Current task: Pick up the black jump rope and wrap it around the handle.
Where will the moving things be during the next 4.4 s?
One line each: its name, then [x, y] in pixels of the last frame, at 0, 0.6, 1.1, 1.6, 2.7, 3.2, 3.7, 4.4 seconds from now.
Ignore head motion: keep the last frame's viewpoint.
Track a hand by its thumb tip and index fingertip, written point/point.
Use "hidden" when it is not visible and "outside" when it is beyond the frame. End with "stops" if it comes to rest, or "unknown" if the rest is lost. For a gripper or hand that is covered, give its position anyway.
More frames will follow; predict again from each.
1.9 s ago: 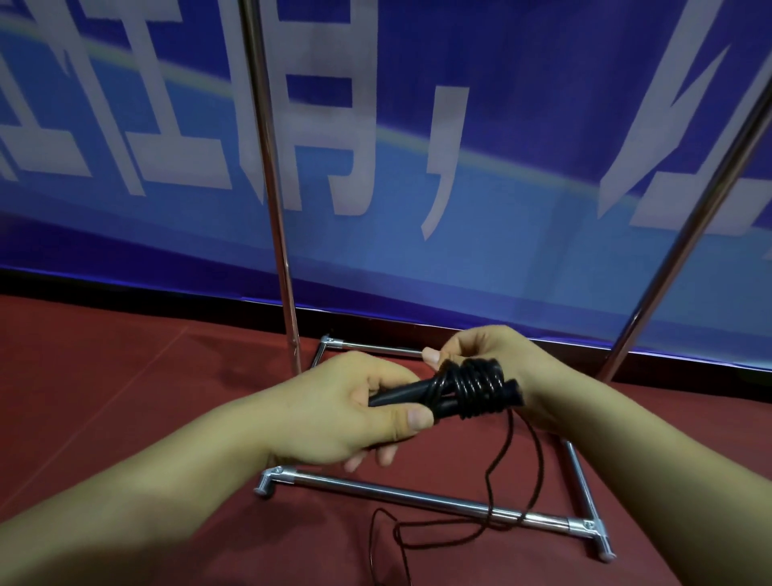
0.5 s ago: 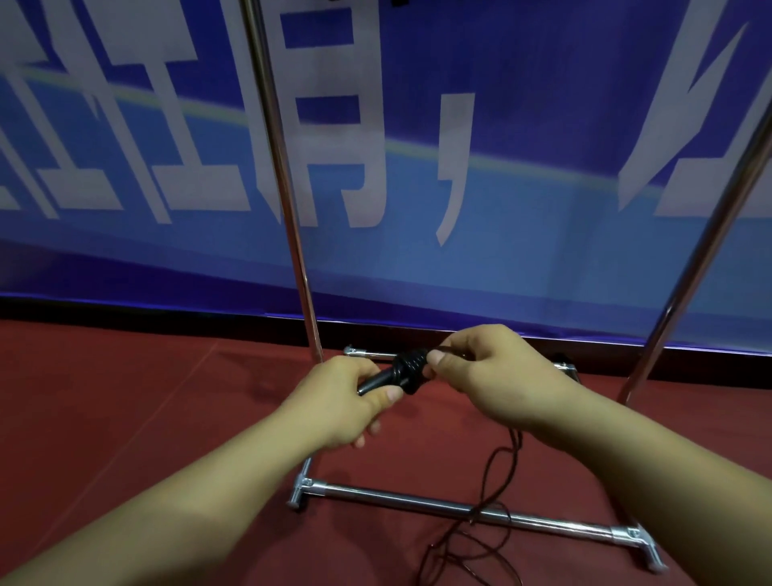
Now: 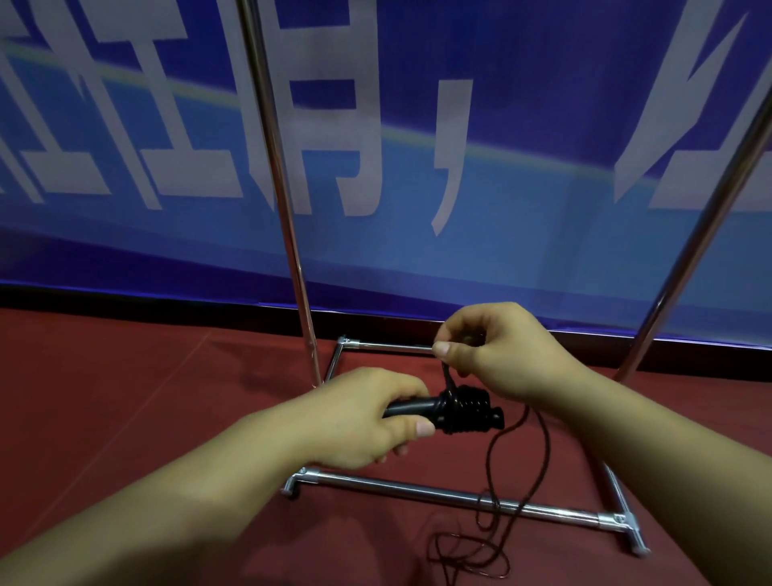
black jump rope: [452, 410] [445, 335] [370, 311] [365, 316] [441, 409] [454, 412] [439, 347] [375, 314]
left hand: [429, 421]/[425, 425] [425, 367]/[437, 360] [366, 335]/[368, 337] [352, 337]/[355, 338] [423, 420]/[409, 425] unknown
right hand: [434, 345]/[440, 350] [437, 329]/[447, 356] [396, 354]/[413, 378] [403, 346]/[421, 360] [428, 326]/[441, 367] [439, 339]/[489, 353] [446, 364]/[456, 378] [408, 354]/[409, 384]

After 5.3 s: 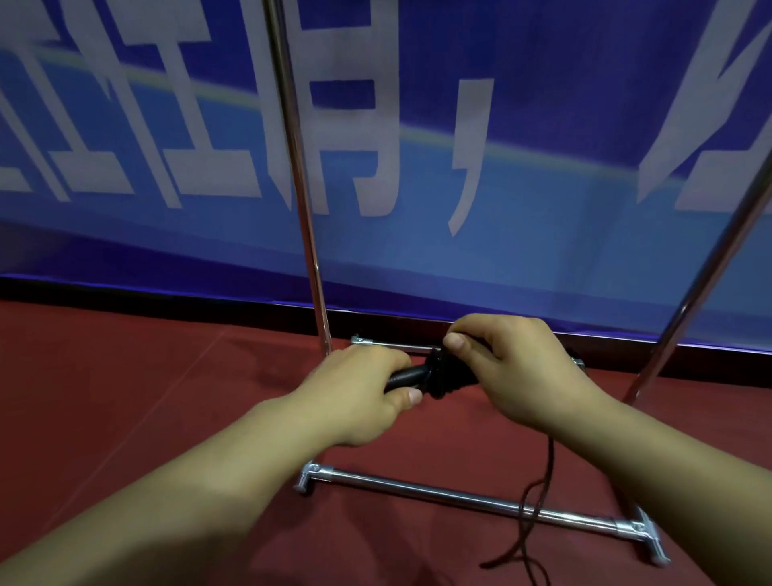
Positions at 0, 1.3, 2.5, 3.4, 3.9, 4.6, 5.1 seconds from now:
black jump rope: [437, 373] [451, 327] [391, 329] [491, 418] [474, 332] [418, 317] [409, 371]
left hand: [420, 387]/[399, 391] [420, 354]/[435, 341] [380, 336]/[382, 339] [452, 417]/[464, 426] [436, 330]/[442, 360] [393, 317]/[394, 338] [391, 366]/[383, 372]
right hand: [448, 333]/[449, 351] [454, 352]/[452, 370] [428, 362]/[432, 371] [471, 361]/[507, 364] [465, 348]/[482, 375] [418, 377]/[451, 404] [435, 338]/[437, 374]

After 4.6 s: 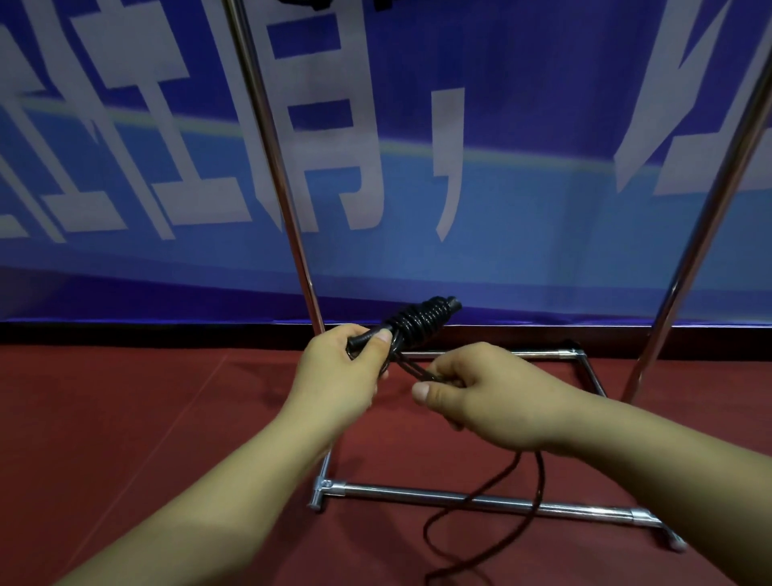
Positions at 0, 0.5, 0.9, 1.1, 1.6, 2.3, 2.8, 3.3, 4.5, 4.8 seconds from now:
black jump rope: [407, 326] [403, 380] [461, 460] [473, 468] [491, 356] [398, 335] [405, 358] [440, 420] [425, 333] [404, 343]
left hand: [384, 328]/[386, 349] [388, 376]/[380, 382] [438, 442]/[433, 440] [442, 447]/[444, 450] [436, 361]/[441, 372] [376, 335]/[372, 350] [392, 351]/[378, 359] [415, 404]/[411, 411] [387, 341]/[399, 355] [374, 338]/[375, 357]
right hand: [412, 385]/[445, 409] [424, 345]/[430, 380] [434, 377]/[463, 378] [439, 389]/[477, 377] [468, 371]/[473, 377] [404, 402]/[404, 410] [414, 379]/[425, 390] [428, 397]/[441, 397] [421, 378]/[433, 399] [399, 394]/[408, 408]

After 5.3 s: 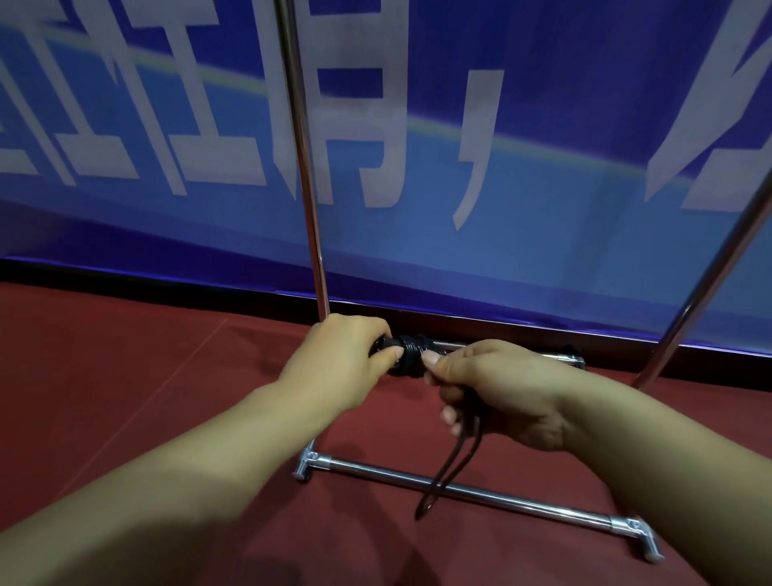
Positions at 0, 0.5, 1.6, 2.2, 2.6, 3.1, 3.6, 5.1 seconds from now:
black jump rope: [410, 355] [458, 424] [511, 367] [420, 331] [421, 360] [444, 410] [476, 387] [392, 371]
left hand: [402, 344]/[392, 346] [432, 389]/[431, 399] [445, 342]/[456, 367] [393, 316]/[390, 342] [409, 347]/[397, 354] [437, 387]/[421, 390] [429, 326]/[432, 333] [457, 338]/[439, 326]
right hand: [416, 355]/[428, 383] [438, 349]/[451, 384] [453, 361]/[467, 382] [406, 391]/[413, 404] [419, 410]/[417, 418] [451, 393]/[480, 407] [454, 333]/[459, 356] [446, 325]/[432, 324]

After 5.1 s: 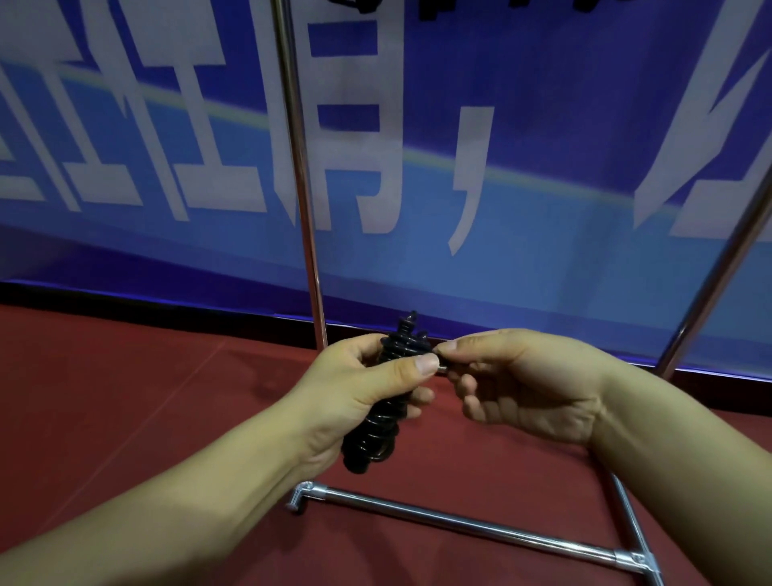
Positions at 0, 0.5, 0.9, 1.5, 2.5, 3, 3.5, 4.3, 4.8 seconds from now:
black jump rope: [385, 402] [397, 392] [390, 399] [404, 342] [407, 355] [409, 351] [422, 336] outside outside
left hand: [448, 370]/[431, 356] [408, 319]/[443, 354] [414, 323]/[429, 351] [411, 320]/[419, 341] [429, 341]/[436, 351] [456, 345]/[444, 348] [466, 329]/[441, 336] outside outside
right hand: [437, 357]/[425, 355] [429, 362]/[445, 347] [436, 335]/[442, 316] [435, 317]/[429, 306] [435, 337]/[433, 344] [431, 308]/[436, 337] [458, 284]/[456, 302] outside outside

